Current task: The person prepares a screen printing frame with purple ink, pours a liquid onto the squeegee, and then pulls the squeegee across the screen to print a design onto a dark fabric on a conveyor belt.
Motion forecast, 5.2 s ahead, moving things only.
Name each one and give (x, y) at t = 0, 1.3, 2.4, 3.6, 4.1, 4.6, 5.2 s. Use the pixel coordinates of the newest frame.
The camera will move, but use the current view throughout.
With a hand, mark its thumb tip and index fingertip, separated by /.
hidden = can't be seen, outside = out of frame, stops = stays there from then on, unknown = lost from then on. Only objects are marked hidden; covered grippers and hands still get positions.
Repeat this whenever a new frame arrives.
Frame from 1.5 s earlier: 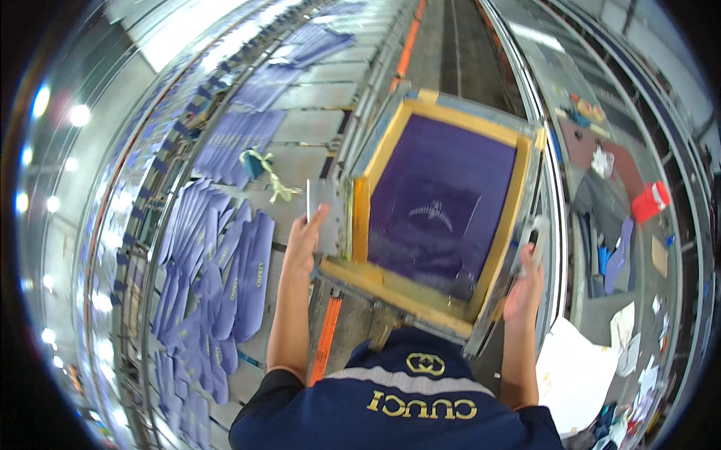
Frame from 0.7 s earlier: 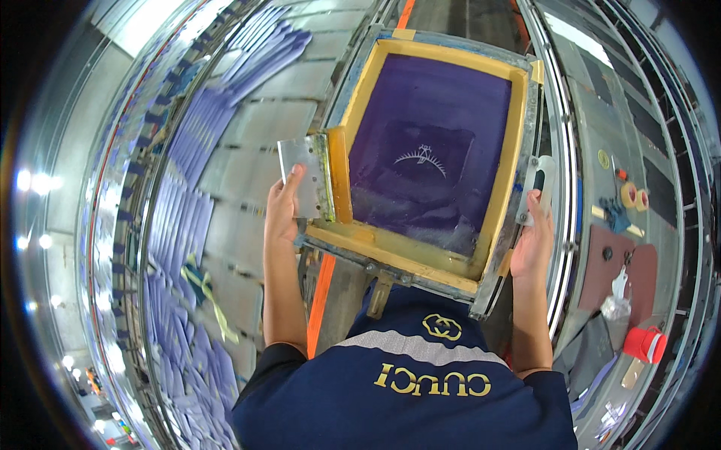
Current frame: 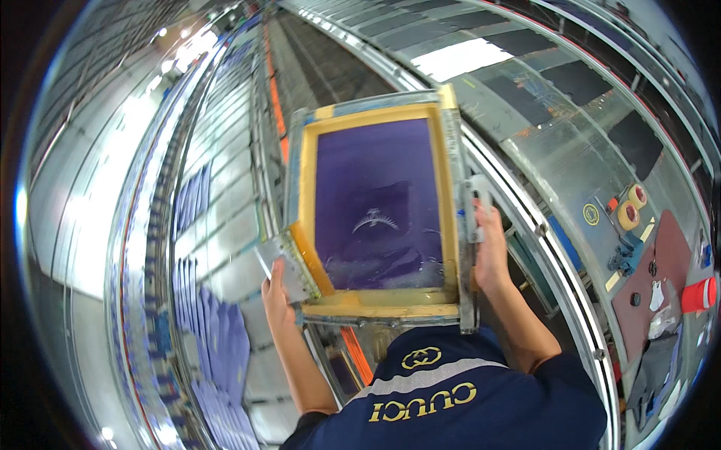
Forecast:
screen printing frame with purple mesh: (377, 208) (507, 89) (510, 116) stops
metal squeegee with amber blade: (295, 265) (461, 78) (505, 118) (495, 122) (504, 128) (493, 126) (478, 100)
left hand: (273, 263)/(279, 262) (459, 67)/(461, 79) (503, 119)/(500, 116) (486, 122)/(497, 121) (499, 122)/(507, 131) (490, 118)/(495, 127) (473, 103)/(470, 99)
right hand: (483, 208)/(474, 202) (556, 120)/(563, 123) (548, 138)/(556, 144) stops

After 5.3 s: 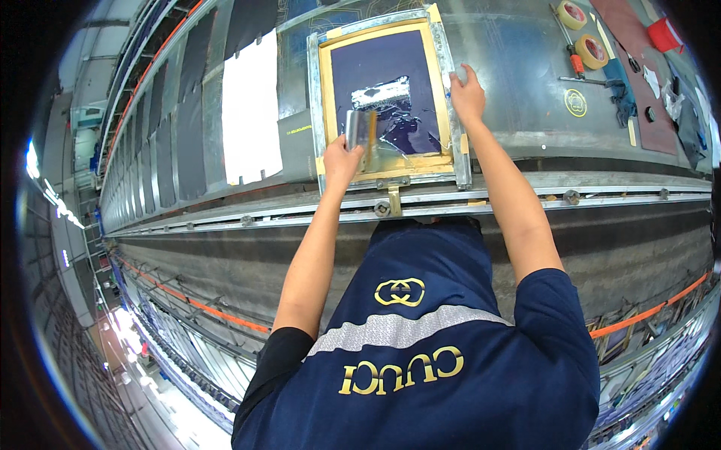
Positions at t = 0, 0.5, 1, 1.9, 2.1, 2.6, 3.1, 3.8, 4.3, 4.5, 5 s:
screen printing frame with purple mesh: (385, 100) (382, 97) (384, 100) (379, 100) (385, 99) (384, 100) (386, 103) (236, 137) (204, 159) (193, 166) (201, 164)
metal squeegee with amber blade: (360, 134) (380, 161) (386, 149) (377, 83) (388, 122) (384, 89) (383, 157) (237, 181) (192, 196) (180, 200) (200, 206)
left hand: (358, 148)/(350, 145) (366, 171)/(377, 156) (376, 152)/(382, 143) (367, 93)/(376, 82) (375, 129)/(388, 120) (372, 97)/(383, 89) (374, 169)/(382, 151) (240, 196)/(233, 181) (194, 208)/(188, 197) (181, 209)/(177, 199) (199, 211)/(199, 201)
right hand: (452, 74)/(464, 64) (453, 67)/(459, 61) (455, 76)/(462, 68) (454, 78)/(461, 68) (458, 80)/(464, 69) (458, 78)/(463, 69) (464, 72)/(461, 68) (286, 77)/(290, 72) (221, 134)/(225, 129) (209, 146)/(212, 139) (215, 146)/(220, 140)

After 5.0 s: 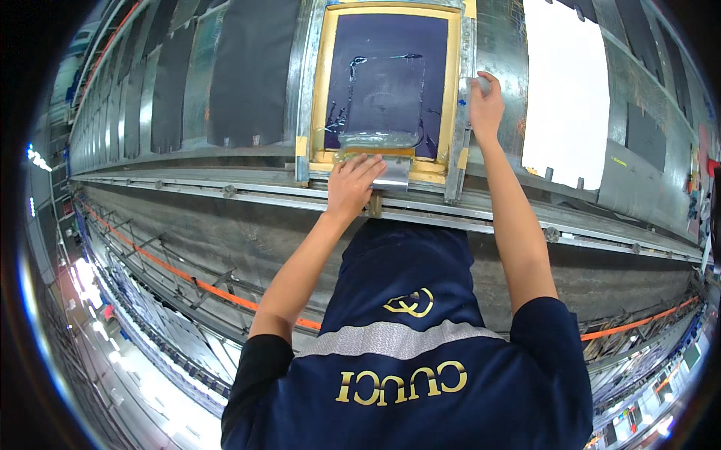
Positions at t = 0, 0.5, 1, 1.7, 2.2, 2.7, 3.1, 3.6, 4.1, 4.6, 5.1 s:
screen printing frame with purple mesh: (386, 88) (380, 87) (384, 86) (323, 76) (248, 95) (250, 94) (250, 94) (253, 95) (193, 105) (169, 117) (170, 116)
metal squeegee with amber blade: (377, 170) (384, 85) (385, 68) (328, 137) (233, 150) (242, 78) (240, 129) (244, 126) (194, 146) (163, 162) (165, 108)
left hand: (363, 178)/(384, 161) (370, 93)/(385, 84) (373, 73)/(383, 67) (316, 157)/(326, 133) (231, 164)/(233, 150) (233, 87)/(240, 77) (235, 129)/(241, 121) (237, 131)/(246, 122) (193, 158)/(193, 143) (163, 170)/(162, 159) (161, 115)/(165, 107)
right hand: (472, 81)/(478, 75) (472, 83)/(475, 79) (474, 82)/(478, 79) (432, 52)/(429, 51) (311, 68)/(313, 67) (312, 69)/(315, 68) (313, 70)/(316, 70) (316, 69)/(319, 68) (238, 71)/(243, 68) (190, 96)/(194, 94) (191, 98)/(196, 96)

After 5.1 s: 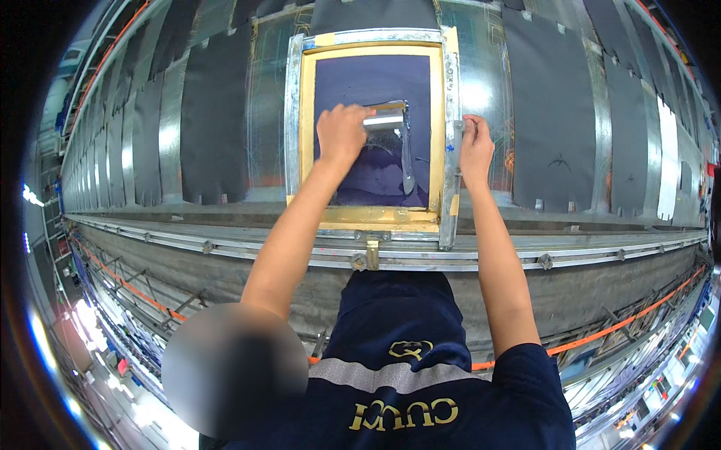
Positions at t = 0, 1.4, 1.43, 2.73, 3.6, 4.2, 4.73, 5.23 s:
screen printing frame with purple mesh: (373, 133) (232, 146) (225, 147) (218, 147) (157, 162) stops
metal squeegee with amber blade: (374, 117) (240, 195) (233, 195) (212, 135) (164, 201) (151, 205) (149, 183) (150, 162)
left hand: (358, 126)/(373, 115) (238, 209)/(240, 192) (231, 209)/(233, 192) (207, 144)/(212, 136) (165, 210)/(164, 197) (149, 209)/(150, 202) (146, 187)/(149, 183) (146, 167)/(150, 162)
right hand: (470, 122)/(468, 121) (306, 115)/(310, 112) (296, 118)/(300, 115) (270, 125)/(274, 124) (187, 136)/(192, 132) (170, 149)/(174, 147) stops

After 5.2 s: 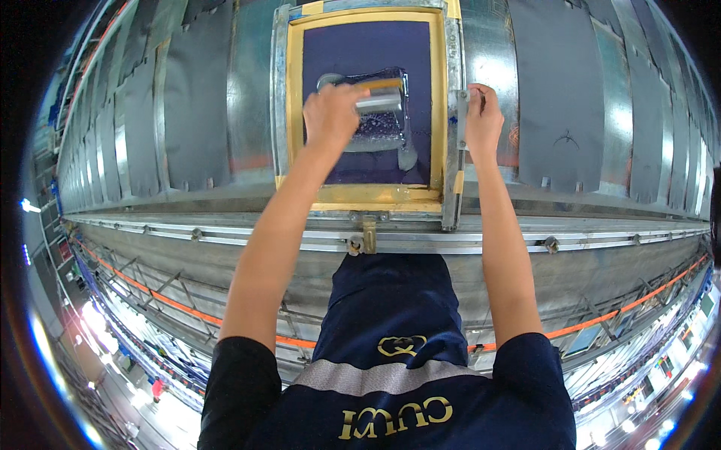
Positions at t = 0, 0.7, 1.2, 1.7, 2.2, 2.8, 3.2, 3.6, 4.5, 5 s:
screen printing frame with purple mesh: (367, 108) (239, 117) (203, 133) (204, 132) (208, 129) (186, 135) (139, 153) (155, 147) (154, 147) (138, 153)
metal squeegee with amber blade: (368, 97) (253, 179) (199, 200) (194, 121) (193, 120) (190, 182) (145, 189) (148, 198) (141, 139) (145, 189)
left hand: (350, 105)/(367, 96) (250, 193)/(253, 176) (197, 209)/(198, 196) (187, 131)/(194, 121) (188, 127)/(191, 118) (189, 191)/(188, 181) (146, 198)/(145, 187) (146, 202)/(146, 193) (137, 145)/(140, 139) (147, 198)/(143, 187)
right hand: (475, 91)/(471, 89) (337, 73)/(338, 70) (253, 100)/(257, 98) (256, 101)/(260, 99) (258, 100)/(261, 98) (236, 89)/(241, 86) (169, 128)/(172, 123) (172, 128)/(177, 125) (172, 128)/(176, 125) (157, 123)/(160, 120)

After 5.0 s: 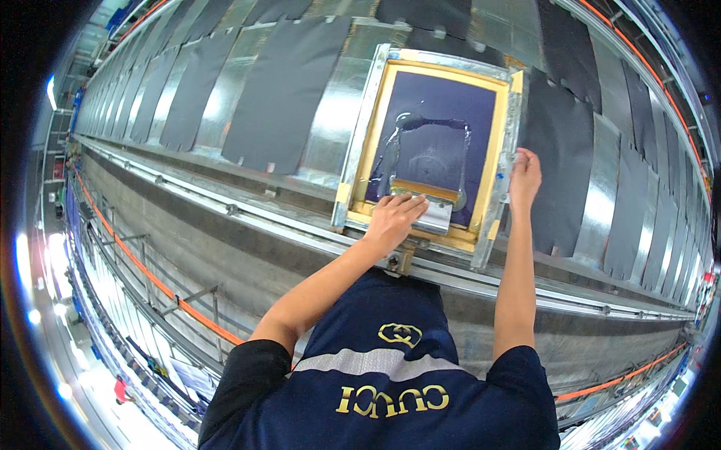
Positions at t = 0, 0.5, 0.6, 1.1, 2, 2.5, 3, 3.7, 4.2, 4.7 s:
screen printing frame with purple mesh: (430, 151) (284, 121) (276, 119) (283, 124) (291, 126) (237, 109) (195, 115) (204, 116) (203, 116) (172, 109)
metal squeegee with amber blade: (421, 207) (274, 171) (264, 170) (269, 138) (281, 130) (230, 156) (178, 158) (188, 135) (194, 119) (166, 140)
left hand: (409, 220)/(425, 205) (267, 187)/(277, 169) (258, 184)/(266, 167) (260, 144)/(270, 134) (271, 134)/(282, 127) (223, 168)/(229, 152) (173, 169)/(177, 156) (182, 138)/(188, 133) (188, 123)/(194, 118) (163, 153)/(165, 138)
right hand: (520, 156)/(517, 153) (362, 119)/(363, 116) (352, 118)/(352, 115) (351, 118)/(353, 118) (357, 121)/(359, 121) (298, 93)/(301, 92) (226, 103)/(230, 103) (233, 107)/(238, 107) (234, 106)/(238, 105) (200, 93)/(205, 92)

